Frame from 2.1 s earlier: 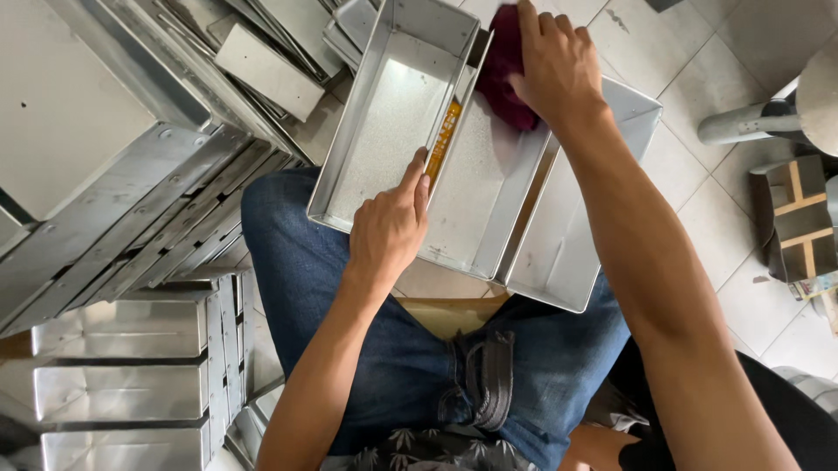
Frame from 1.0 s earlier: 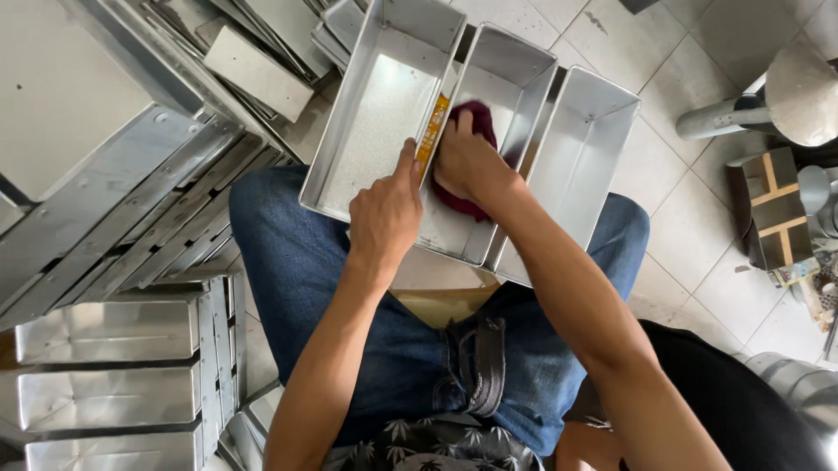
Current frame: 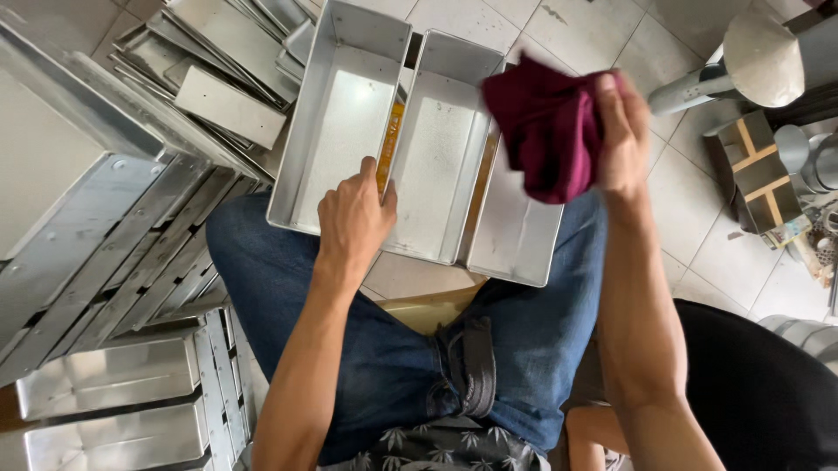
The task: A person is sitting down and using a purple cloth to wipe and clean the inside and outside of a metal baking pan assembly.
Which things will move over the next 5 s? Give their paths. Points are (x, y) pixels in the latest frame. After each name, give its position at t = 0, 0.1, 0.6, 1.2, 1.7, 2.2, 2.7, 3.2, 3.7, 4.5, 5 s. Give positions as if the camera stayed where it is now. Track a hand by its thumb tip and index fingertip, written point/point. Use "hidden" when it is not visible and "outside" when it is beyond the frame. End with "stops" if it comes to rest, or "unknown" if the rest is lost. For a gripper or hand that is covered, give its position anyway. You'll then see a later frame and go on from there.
three-compartment metal baking pan: (436, 147) (437, 149) (435, 131) (434, 123) (438, 126) (435, 130) (438, 136) (444, 132) (450, 134) (441, 136) (444, 138)
purple cloth: (547, 128) (598, 153) (519, 198) (484, 205) (400, 245) (403, 257) (398, 257) (438, 242) (460, 219) (427, 268) (402, 249)
left hand: (391, 191)/(378, 185) (384, 186)/(366, 176) (380, 114)/(366, 91) (362, 129)/(371, 97) (339, 149)/(358, 115) (344, 163)/(360, 118) (353, 147)/(361, 121) (365, 147)/(366, 121) (350, 152)/(367, 120) (343, 172)/(364, 126) (353, 158)/(360, 112)
right hand: (604, 84)/(595, 115) (645, 115)/(632, 135) (541, 172)/(540, 183) (509, 185)/(518, 195) (410, 257)/(420, 248) (395, 226)/(399, 240) (402, 238)/(404, 247) (451, 225)/(459, 237) (471, 242)/(470, 216) (438, 262)/(419, 276) (410, 272)/(410, 261)

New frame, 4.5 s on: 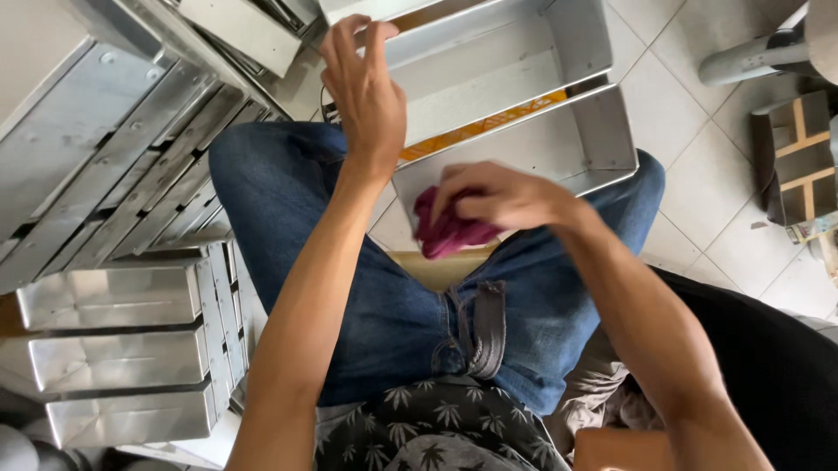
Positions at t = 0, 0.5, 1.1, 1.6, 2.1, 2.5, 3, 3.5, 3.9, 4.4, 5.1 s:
purple cloth: (448, 222) (419, 199) (503, 187) (496, 194) (572, 149) (575, 150) (565, 157) (624, 119) (547, 127) (396, 195) (516, 135)
left hand: (364, 104)/(394, 48) (377, 90)/(392, 32) (368, 94)/(393, 45) (366, 98)/(391, 54) (372, 88)/(395, 48) (363, 93)/(394, 48) (364, 91)/(393, 49) (381, 70)/(389, 44) (385, 82)/(395, 48) (375, 75)/(387, 45) (385, 72)/(392, 42)
right hand: (462, 217)/(437, 231) (426, 225)/(426, 214) (512, 195)/(512, 181) (502, 205)/(496, 182) (609, 173)/(566, 162) (596, 174)/(581, 172) (560, 168)/(579, 168) (661, 128)/(679, 119) (556, 148)/(545, 139) (415, 195)/(406, 198) (526, 149)/(529, 130)

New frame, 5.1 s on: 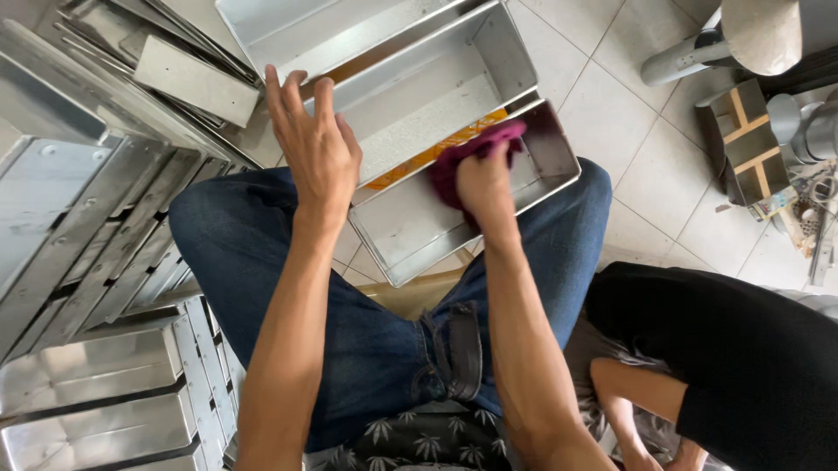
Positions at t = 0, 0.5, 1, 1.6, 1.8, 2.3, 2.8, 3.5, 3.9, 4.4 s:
three-compartment metal baking pan: (419, 98) (404, 98) (408, 97) (476, 41) (490, 76) (528, 101) (609, 164) (621, 130) (522, 152) (567, 140)
purple cloth: (469, 160) (513, 128) (536, 33) (629, 72) (601, 116) outside (598, 177) (414, 181) (834, 5) (346, 281)
left hand: (330, 121)/(331, 95) (319, 127)/(257, 92) (323, 146)/(289, 107) (316, 128)/(216, 31) (352, 165)/(251, 69) (372, 231)/(298, 104) (396, 235)/(384, 168) (392, 219)/(393, 110) (361, 273)/(310, 157) (351, 228)/(277, 142)
right hand: (479, 172)/(480, 154) (574, 116)/(556, 109) (525, 8)/(497, 62) outside outside outside (551, 294)/(542, 216) (417, 265)/(365, 127) (819, 89)/outside (343, 411)/(258, 297)

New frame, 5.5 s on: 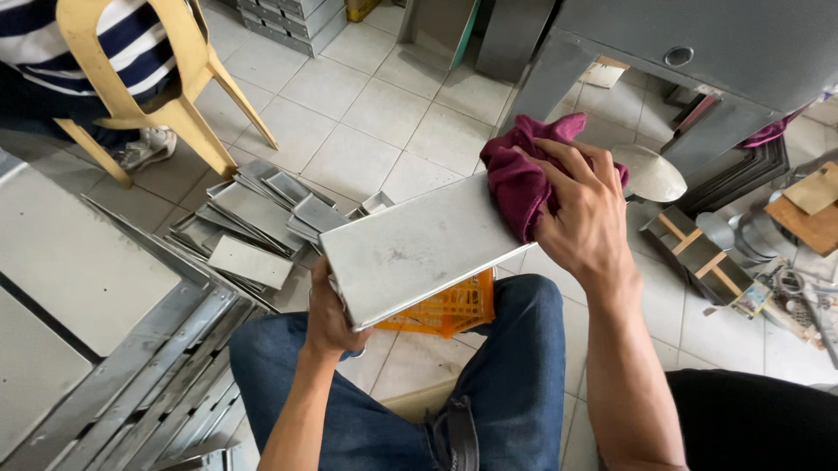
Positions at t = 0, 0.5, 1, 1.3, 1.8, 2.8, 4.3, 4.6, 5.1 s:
three-compartment metal baking pan: (445, 249) (476, 229) (484, 224) (487, 229) (441, 243) (455, 214) (409, 241) (413, 242) (407, 239)
purple cloth: (530, 173) (352, 255) (371, 239) (363, 248) (541, 250) (499, 124) (370, 311) (393, 320) (354, 237)
left hand: (369, 328)/(351, 270) (380, 320)/(341, 261) (375, 320)/(359, 266) (372, 316)/(343, 256) (357, 316)/(319, 252) (331, 309)/(304, 245) (335, 291)/(334, 298) (337, 295)/(334, 296) (330, 301)/(317, 269)
right hand: (528, 190)/(517, 158) (357, 314)/(338, 252) (376, 296)/(355, 236) (374, 284)/(353, 233) (548, 224)/(546, 213) (488, 147)/(507, 129) (385, 328)/(381, 328) (373, 345)/(384, 344) (349, 239)/(338, 234)

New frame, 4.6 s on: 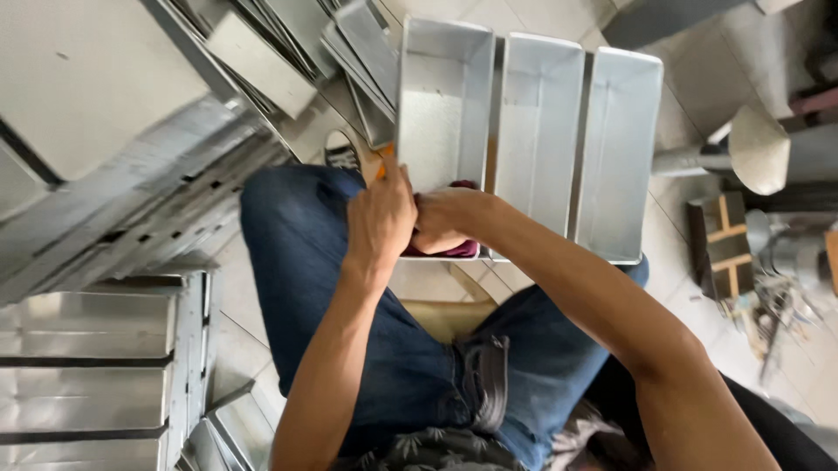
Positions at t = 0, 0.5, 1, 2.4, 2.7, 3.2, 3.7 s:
three-compartment metal baking pan: (534, 147) (540, 143) (537, 147) (538, 138) (608, 94) (624, 166) (598, 176)
purple cloth: (452, 225) (441, 98) (439, 87) (629, 160) (702, 176) outside outside
left hand: (407, 176)/(398, 174) (401, 185)/(398, 134) (403, 187)/(394, 137) (431, 140)/(409, 101) (418, 128)/(401, 69) (441, 209)/(438, 114) (443, 169)/(434, 120)
right hand: (421, 246)/(430, 245) (434, 98)/(420, 85) (446, 70)/(423, 22) (634, 167)/(651, 149) (701, 169)/(717, 171) outside (748, 191)/(756, 143)

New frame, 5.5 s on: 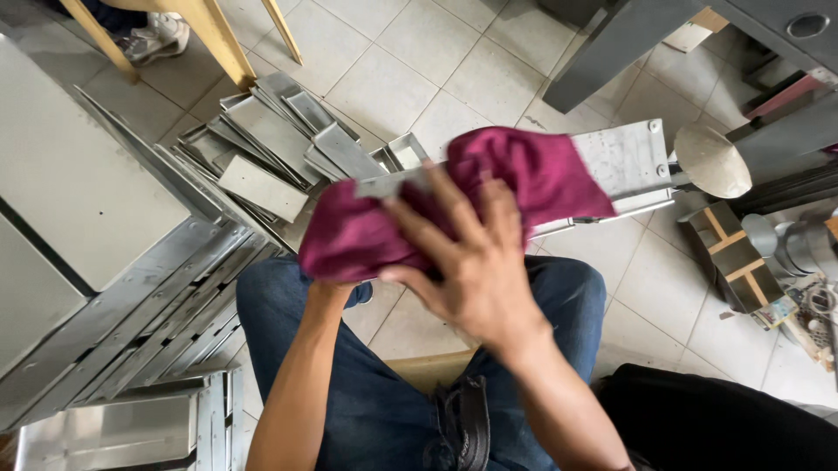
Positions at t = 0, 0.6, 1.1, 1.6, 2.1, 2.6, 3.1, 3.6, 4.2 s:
three-compartment metal baking pan: (511, 203) (501, 208) (493, 208) (492, 201) (494, 217) (496, 203) (504, 222) (493, 230) (509, 209)
purple cloth: (458, 196) (601, 172) (552, 171) (798, 177) (594, 181) (512, 194) (547, 215) (556, 191) (469, 246)
left hand: (337, 202)/(362, 200) (369, 237)/(355, 199) (358, 224)/(356, 198) (375, 243)/(348, 201) (371, 263)/(352, 207) (374, 237)/(352, 194) (386, 273)/(362, 216) (384, 285)/(356, 211) (384, 284)/(353, 215)
right hand: (385, 281)/(396, 205) (640, 191)/(703, 143) (538, 185)/(562, 186) (811, 170)/outside (581, 185)/(603, 174) (465, 199)/(488, 190) (490, 229)/(498, 214) (541, 183)/(562, 183) (411, 274)/(436, 253)

